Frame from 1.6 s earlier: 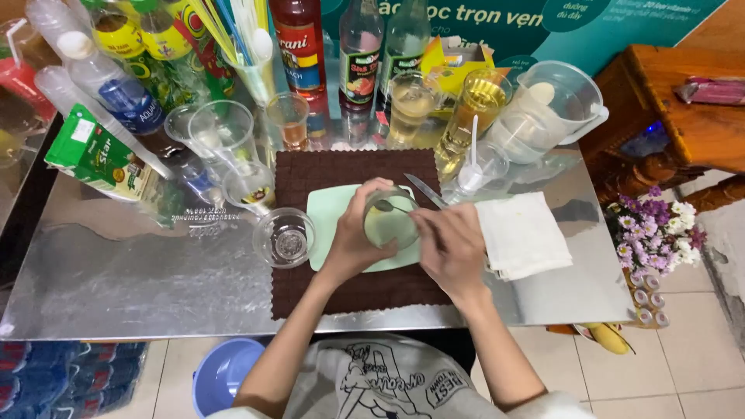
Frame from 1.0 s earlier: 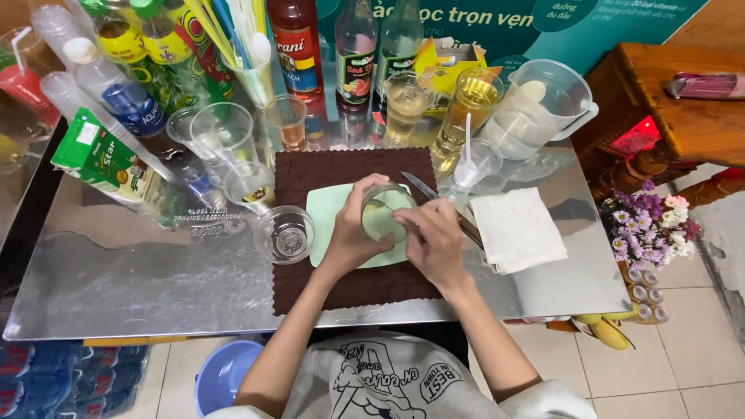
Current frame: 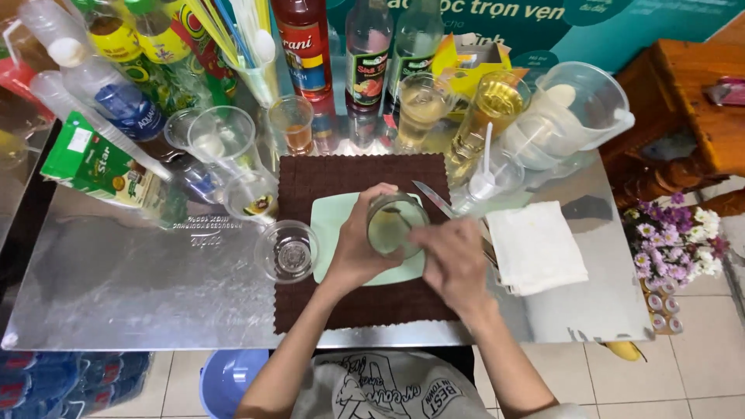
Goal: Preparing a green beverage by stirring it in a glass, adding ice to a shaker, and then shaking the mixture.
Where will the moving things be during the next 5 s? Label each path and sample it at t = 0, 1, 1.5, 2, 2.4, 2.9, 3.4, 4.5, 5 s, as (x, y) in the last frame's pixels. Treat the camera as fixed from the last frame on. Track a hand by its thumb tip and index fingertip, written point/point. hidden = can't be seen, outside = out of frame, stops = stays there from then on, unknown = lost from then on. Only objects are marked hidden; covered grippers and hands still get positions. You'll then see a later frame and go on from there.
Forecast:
right hand: (431, 234)/(411, 240) (436, 228)/(412, 239) (435, 226)/(410, 232) (432, 228)/(408, 235) (429, 221)/(412, 231) (425, 223)/(407, 227) (406, 229)/(400, 229) (421, 222)/(402, 226) (432, 224)/(410, 229)

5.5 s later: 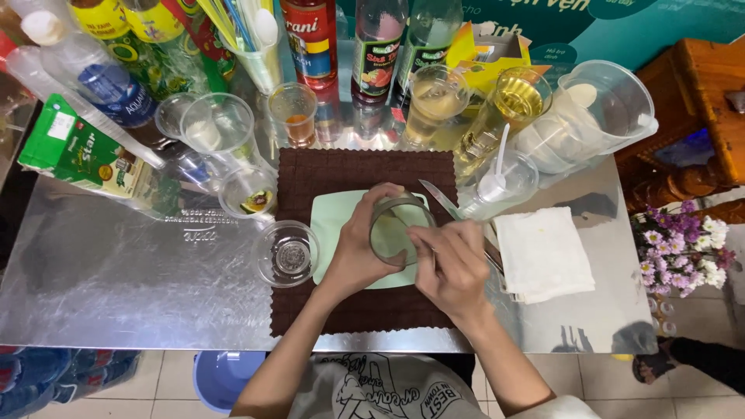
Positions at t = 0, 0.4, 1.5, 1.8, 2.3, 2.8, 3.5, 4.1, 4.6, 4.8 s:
long metal spoon: (404, 225) (404, 223) (406, 227) (403, 229) (421, 223) (408, 232) (409, 230) (407, 230) (404, 231) (417, 226)
right hand: (418, 231)/(409, 233) (415, 228)/(408, 231) (420, 235)/(410, 237) (419, 234)/(405, 239) (448, 237)/(420, 237) (436, 245)/(406, 250) (437, 245)/(406, 246) (433, 241)/(408, 244) (425, 238)/(402, 245) (445, 234)/(415, 240)

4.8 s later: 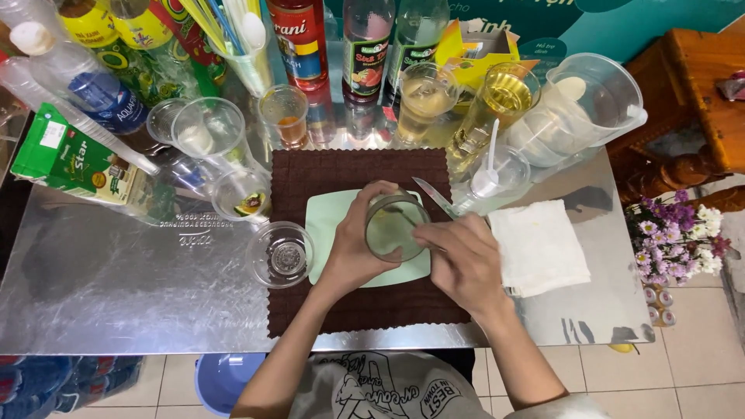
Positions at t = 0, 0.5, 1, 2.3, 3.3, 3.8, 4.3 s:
clear drinking glass: (396, 228) (396, 229) (396, 228) (394, 227) (378, 237) (371, 221) (371, 217)
long metal spoon: (411, 222) (411, 220) (406, 221) (402, 222) (371, 213) (359, 204) (347, 203)
left hand: (404, 256)/(393, 188) (402, 255)/(395, 189) (403, 256)/(395, 188) (401, 256)/(390, 189) (409, 261)/(324, 190) (409, 240)/(358, 180) (406, 236)/(347, 173)
right hand: (439, 230)/(410, 236) (438, 232)/(412, 235) (435, 229)/(408, 238) (421, 231)/(408, 237) (553, 129)/(609, 100) (409, 145)/(453, 118) (392, 117)/(445, 82)

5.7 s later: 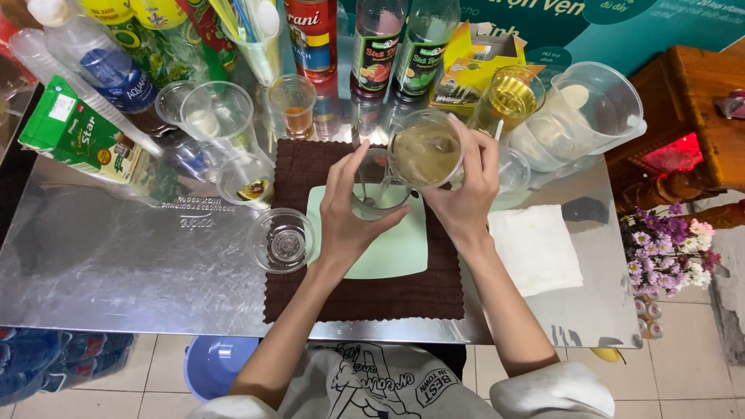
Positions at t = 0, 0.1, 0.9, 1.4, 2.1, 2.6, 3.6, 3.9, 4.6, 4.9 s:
clear drinking glass: (378, 186) (379, 186) (378, 188) (376, 189) (378, 201) (383, 204) (393, 225) (390, 217) stops
long metal spoon: (362, 179) (363, 178) (361, 179) (360, 180) (362, 189) (367, 192) (390, 225) (388, 228) (380, 208) (390, 213)
plastic cup of pale yellow liquid: (426, 151) (426, 152) (421, 158) (429, 153) (429, 99) stops
left hand: (408, 209)/(364, 141) (408, 209)/(365, 143) (408, 213)/(365, 146) (405, 209)/(362, 148) (411, 224)/(371, 158) (414, 233)/(348, 162) (412, 250)/(385, 190) (407, 247)/(376, 186) stops
right hand: (414, 157)/(455, 117) (414, 156)/(455, 118) (419, 157)/(449, 125) (415, 164)/(458, 124) (402, 107)/(452, 81) (452, 149)/(486, 105) (400, 240)/(394, 242) (399, 236)/(393, 237) (391, 207)/(385, 214) (396, 206)/(396, 213)

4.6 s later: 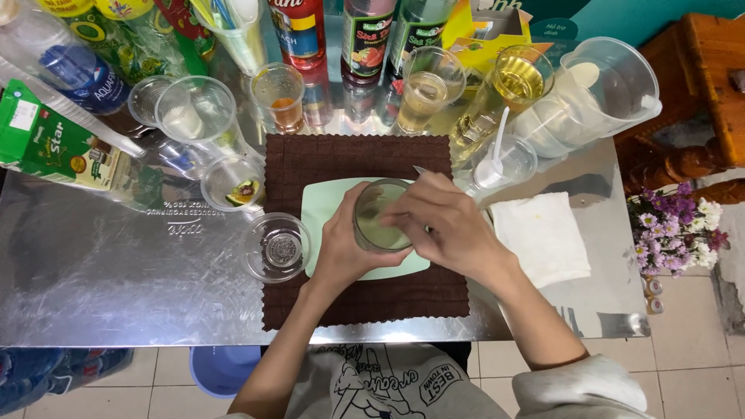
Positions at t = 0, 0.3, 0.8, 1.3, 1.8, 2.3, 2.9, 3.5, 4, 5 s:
long metal spoon: (380, 214) (390, 219) (390, 222) (390, 216) (389, 234) (385, 217) (390, 234) (395, 226) (394, 237) (442, 227)
right hand: (392, 213)/(386, 220) (397, 211)/(397, 218) (399, 221)/(397, 228) (397, 225)/(398, 231) (394, 224)/(393, 234) (397, 223)/(390, 231) (400, 223)/(396, 233) (401, 219)/(395, 225) (402, 227)/(397, 234) (506, 251)/(484, 254)

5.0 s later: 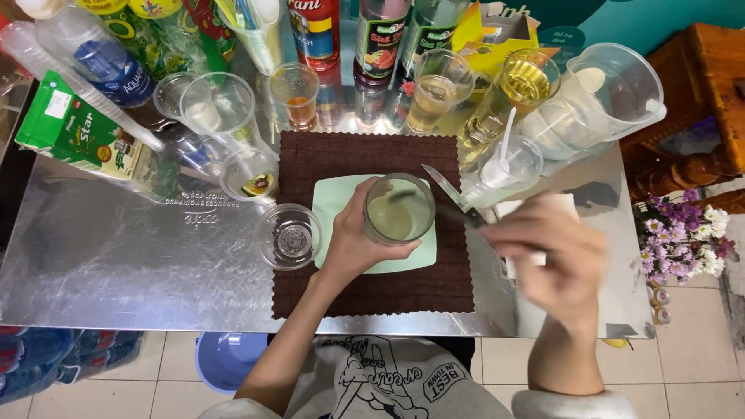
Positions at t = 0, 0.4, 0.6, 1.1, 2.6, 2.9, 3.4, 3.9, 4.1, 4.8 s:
clear drinking glass: (398, 209) (399, 210) (397, 211) (395, 272) (499, 272) (619, 322) (534, 376) outside outside outside
long metal spoon: (448, 214) (459, 234) (469, 245) (503, 225) (407, 212) stops
left hand: (417, 245)/(385, 182) (419, 245)/(382, 181) (421, 242)/(379, 184) (427, 305)/(381, 239) (524, 310)/(493, 226) (663, 366)/(596, 267) outside/(540, 309) outside outside outside
right hand: (510, 237)/(488, 240) (518, 271)/(498, 260) (517, 276)/(502, 267) (588, 255)/(563, 253) (478, 252)/(474, 210) (589, 321)/(581, 266) (497, 369)/(497, 332) outside outside outside

